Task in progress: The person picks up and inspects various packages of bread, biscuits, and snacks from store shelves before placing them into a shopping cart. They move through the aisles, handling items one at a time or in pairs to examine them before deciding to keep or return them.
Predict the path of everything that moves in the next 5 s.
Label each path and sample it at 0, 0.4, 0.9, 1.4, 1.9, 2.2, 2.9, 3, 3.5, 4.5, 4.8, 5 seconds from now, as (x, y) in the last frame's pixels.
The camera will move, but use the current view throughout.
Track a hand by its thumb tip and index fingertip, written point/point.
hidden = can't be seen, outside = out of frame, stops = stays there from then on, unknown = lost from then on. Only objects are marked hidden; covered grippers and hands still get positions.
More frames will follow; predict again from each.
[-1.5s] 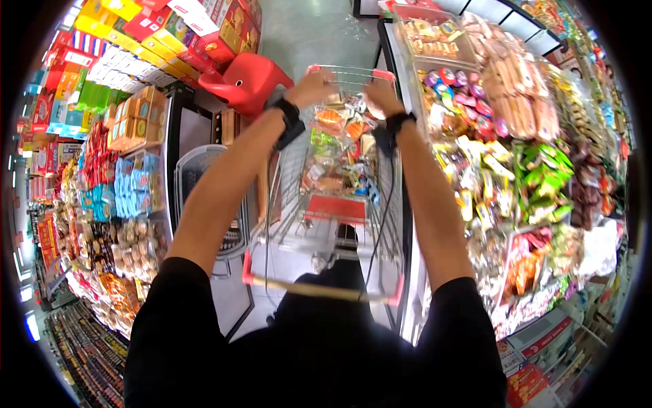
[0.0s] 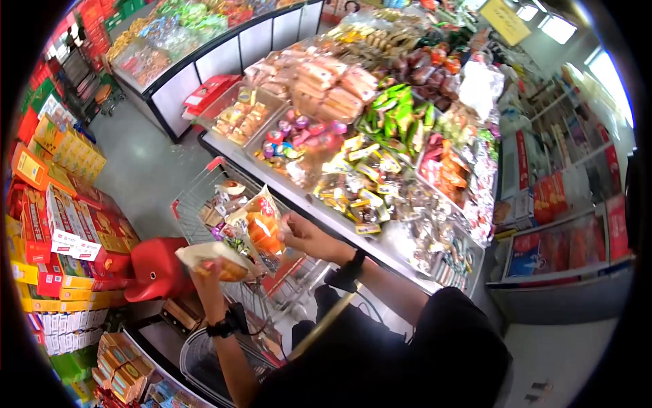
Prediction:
packaged croissant bread: (217, 262) (305, 329) (430, 363) (472, 340) (511, 282) (522, 253) (538, 203) (534, 193) (511, 158) (488, 141) (476, 135) (477, 131)
packaged croissant bread: (261, 226) (360, 333) (480, 352) (531, 324) (538, 282) (542, 253) (552, 214) (548, 203) (520, 146) (495, 130) (484, 124) (486, 122)
left hand: (219, 261)/(207, 253) (315, 322)/(304, 304) (441, 371)/(441, 336) (482, 335)/(477, 325) (519, 283)/(512, 271) (529, 256)/(522, 249) (545, 209)/(534, 203) (539, 198)/(531, 193) (521, 163)/(517, 152) (488, 146)/(484, 134) (477, 140)/(471, 126) (476, 135)/(471, 122)
right hand: (279, 237)/(280, 228) (366, 328)/(358, 301) (462, 362)/(470, 335) (521, 330)/(527, 309) (539, 286)/(536, 272) (542, 256)/(537, 247) (546, 211)/(539, 199) (542, 203)/(535, 187) (519, 162)/(512, 148) (469, 127)/(463, 119) (469, 118)/(462, 113) (480, 128)/(474, 118)

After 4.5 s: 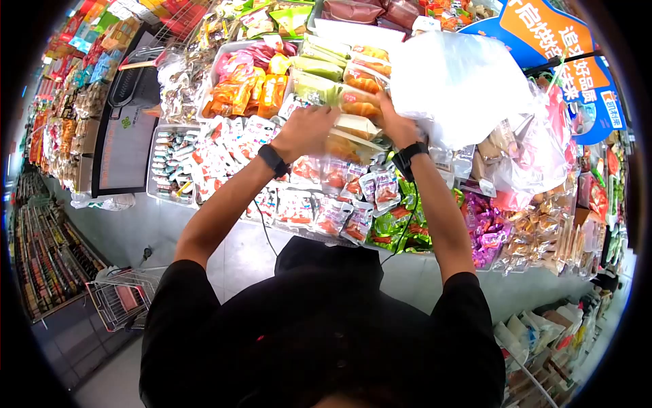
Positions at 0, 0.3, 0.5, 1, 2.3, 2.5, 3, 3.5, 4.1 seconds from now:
packaged croissant bread: (349, 148) (363, 132) (373, 131) (364, 128) hidden hidden hidden hidden hidden
packaged croissant bread: (357, 126) (373, 117) (377, 115) (366, 114) hidden hidden hidden hidden hidden
left hand: (328, 143)/(336, 111) (345, 130)/(356, 97) (360, 128)/(369, 97) (355, 130)/(366, 96) (299, 313)/(304, 298) (260, 319)/(259, 303) (112, 301)/(107, 292) (81, 268)/(78, 265) (49, 206)/(48, 203)
right hand: (373, 115)/(379, 95) (385, 100)/(389, 88) (380, 132)/(385, 101) (376, 128)/(372, 100) (226, 253)/(217, 247) (191, 290)/(181, 286) (149, 335)/(146, 317) (103, 300)/(107, 294) (63, 233)/(66, 227)

